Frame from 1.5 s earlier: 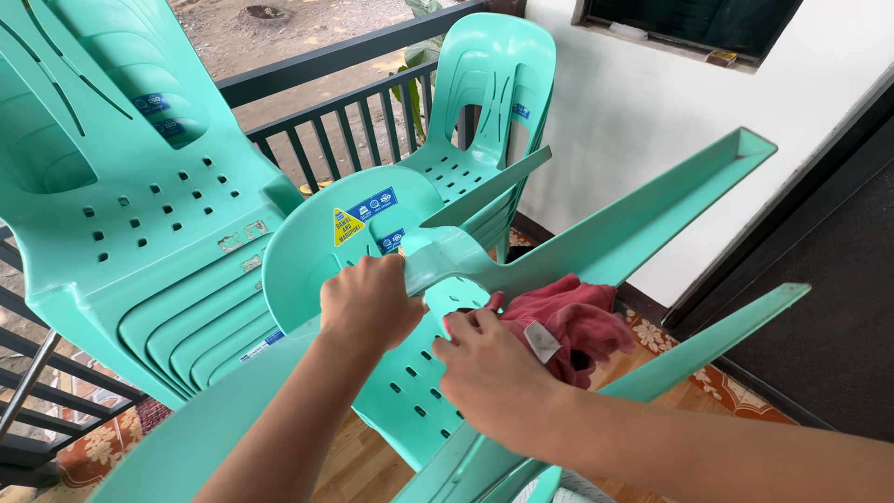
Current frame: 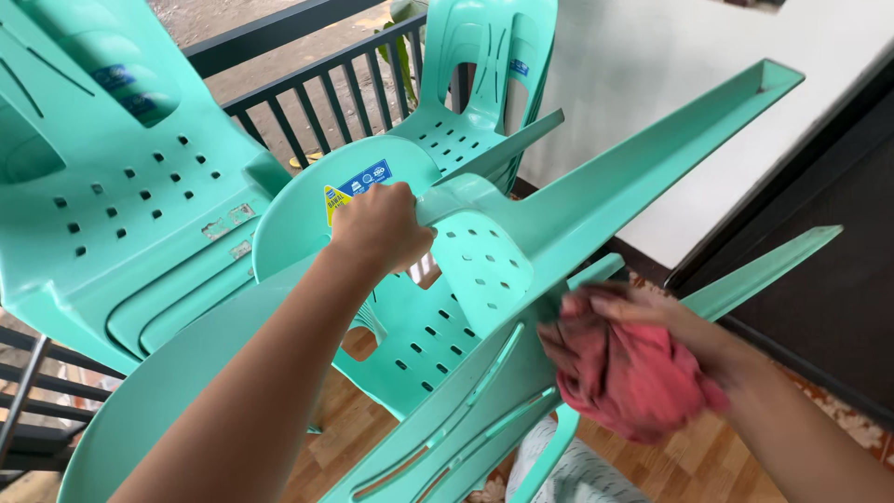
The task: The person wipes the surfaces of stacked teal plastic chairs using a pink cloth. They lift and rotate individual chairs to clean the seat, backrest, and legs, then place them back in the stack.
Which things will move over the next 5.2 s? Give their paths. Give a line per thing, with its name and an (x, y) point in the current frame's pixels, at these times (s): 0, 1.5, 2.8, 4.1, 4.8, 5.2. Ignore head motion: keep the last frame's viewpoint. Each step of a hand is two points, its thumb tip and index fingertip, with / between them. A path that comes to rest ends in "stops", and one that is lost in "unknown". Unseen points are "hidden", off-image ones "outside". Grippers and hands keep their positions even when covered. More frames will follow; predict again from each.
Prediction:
teal plastic chair: (510, 328) (479, 321) (484, 320) (499, 324) (487, 309) (482, 318)
pink cloth: (626, 370) (533, 307) (549, 284) (562, 283) (561, 276) (541, 291)
left hand: (423, 237)/(406, 223) (419, 270)/(417, 295) (437, 290)/(444, 288) (446, 289)/(447, 286) (380, 293)/(367, 307) (142, 384)/(90, 410)
right hand: (604, 297)/(579, 297) (489, 245)/(507, 233) (496, 255)/(502, 243) (522, 243)/(529, 239) (517, 246)/(524, 235) (493, 260)/(500, 245)

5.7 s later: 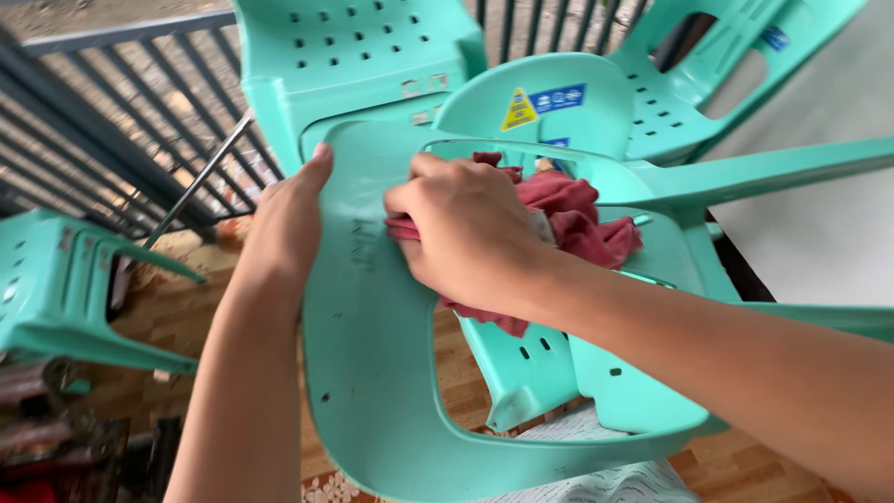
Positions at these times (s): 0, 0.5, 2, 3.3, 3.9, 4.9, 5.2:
teal plastic chair: (615, 286) (609, 261) (566, 272) (675, 282) (611, 253) (608, 259) (607, 266)
pink cloth: (545, 231) (680, 245) (431, 248) (450, 281) (663, 366) (765, 322) (794, 309)
left hand: (321, 149)/(327, 177) (333, 180)/(363, 201) (320, 214)/(356, 259) (369, 206)/(402, 212) (305, 277)/(306, 281) (679, 397)/(627, 394) (676, 399)/(622, 399)
right hand: (438, 236)/(426, 224) (599, 191)/(608, 182) (361, 209)/(354, 203) (428, 338)/(425, 328) (649, 418)/(641, 378) unknown

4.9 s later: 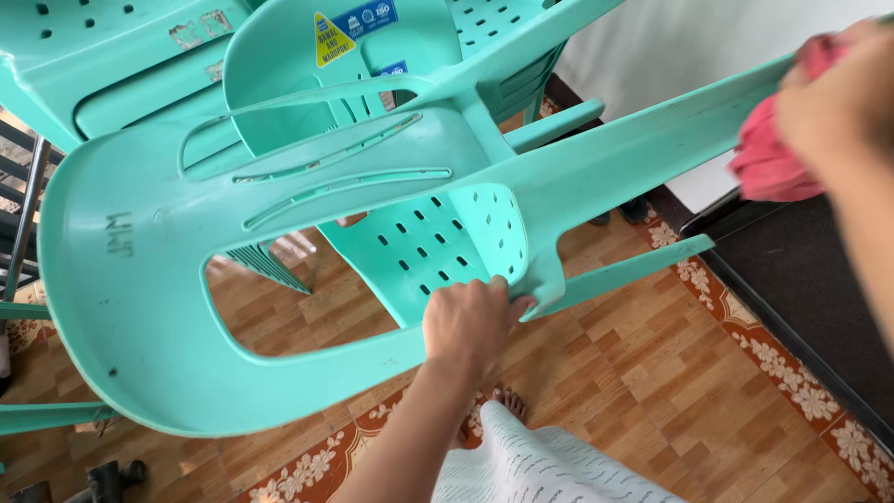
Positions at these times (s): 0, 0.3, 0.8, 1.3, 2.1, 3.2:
teal plastic chair: (447, 189) (449, 196) (414, 158) (412, 162) (366, 190) (368, 209)
pink cloth: (579, 214) (604, 196) (766, 162) (651, 170) (605, 71) (565, 78)
left hand: (533, 304)/(491, 314) (532, 307)/(488, 320) (495, 302)/(445, 307) (507, 290)/(446, 302) (502, 271)/(439, 304) (491, 270)/(428, 308)

